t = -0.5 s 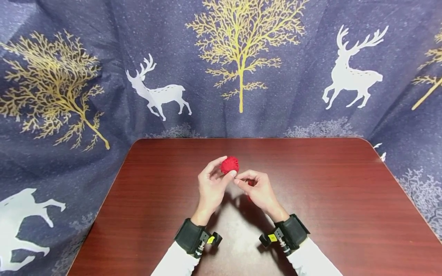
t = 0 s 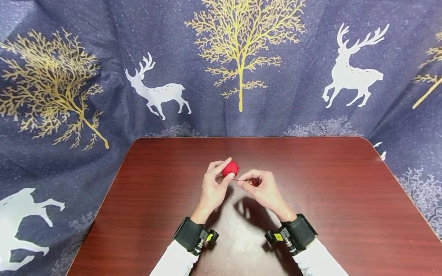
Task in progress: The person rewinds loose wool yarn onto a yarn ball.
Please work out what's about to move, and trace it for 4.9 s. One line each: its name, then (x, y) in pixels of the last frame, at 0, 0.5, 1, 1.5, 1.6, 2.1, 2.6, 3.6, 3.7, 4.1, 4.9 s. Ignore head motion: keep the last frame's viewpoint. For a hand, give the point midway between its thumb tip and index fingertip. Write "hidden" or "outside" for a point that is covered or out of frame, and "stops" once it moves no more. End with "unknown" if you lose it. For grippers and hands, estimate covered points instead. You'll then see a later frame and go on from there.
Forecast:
red yarn ball: (231, 169) (238, 180) (244, 186) (238, 175) (236, 173) (230, 170) (237, 184) (234, 172) (231, 168) (226, 165) (233, 177)
loose tangle of red yarn: (253, 182) (262, 182) (262, 184) (254, 192) (254, 191) (250, 186) hidden hidden hidden (246, 184) (254, 171)
left hand: (232, 167) (239, 180) (241, 185) (235, 173) (233, 171) (229, 169) (237, 183) (231, 172) (228, 169) (223, 161) (235, 177)
right hand: (238, 183) (246, 173) (245, 172) (241, 178) (240, 180) (235, 187) (243, 175) (239, 177) (236, 179) (232, 185) (241, 172)

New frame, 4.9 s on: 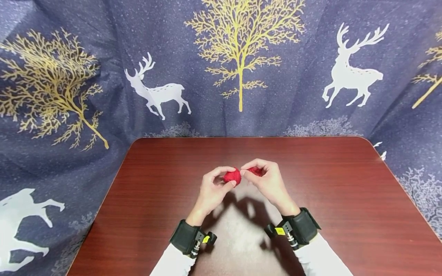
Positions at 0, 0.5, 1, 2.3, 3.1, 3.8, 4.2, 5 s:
red yarn ball: (233, 177) (239, 188) (232, 174) (235, 182) (233, 175) (228, 172) (236, 182) (235, 178)
loose tangle of red yarn: (254, 171) (259, 164) (248, 174) (253, 170) (248, 175) (242, 185) (251, 172) (249, 172)
left hand: (235, 177) (239, 187) (229, 173) (236, 184) (231, 173) (230, 171) (237, 182) (232, 177)
right hand: (241, 172) (246, 164) (239, 175) (242, 170) (239, 175) (231, 185) (241, 173) (240, 173)

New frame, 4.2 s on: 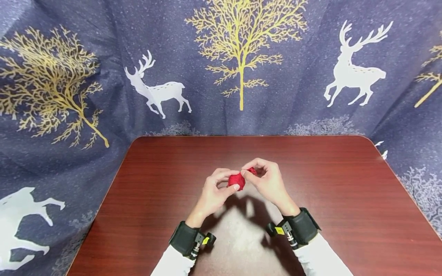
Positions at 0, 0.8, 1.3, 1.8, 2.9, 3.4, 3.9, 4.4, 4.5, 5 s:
red yarn ball: (236, 182) (236, 178) (227, 166) (229, 173) (235, 158) (235, 158) (243, 176) (243, 180) (243, 180) (240, 170)
loose tangle of red yarn: (251, 172) (250, 172) (243, 183) (246, 181) hidden hidden hidden hidden hidden hidden
left hand: (238, 181) (233, 177) (225, 166) (232, 174) (232, 157) (233, 157) (242, 172) (241, 178) (241, 177) (237, 167)
right hand: (241, 172) (241, 173) (233, 185) (237, 184) (239, 172) (239, 173) (246, 165) (246, 164) (246, 165) (242, 168)

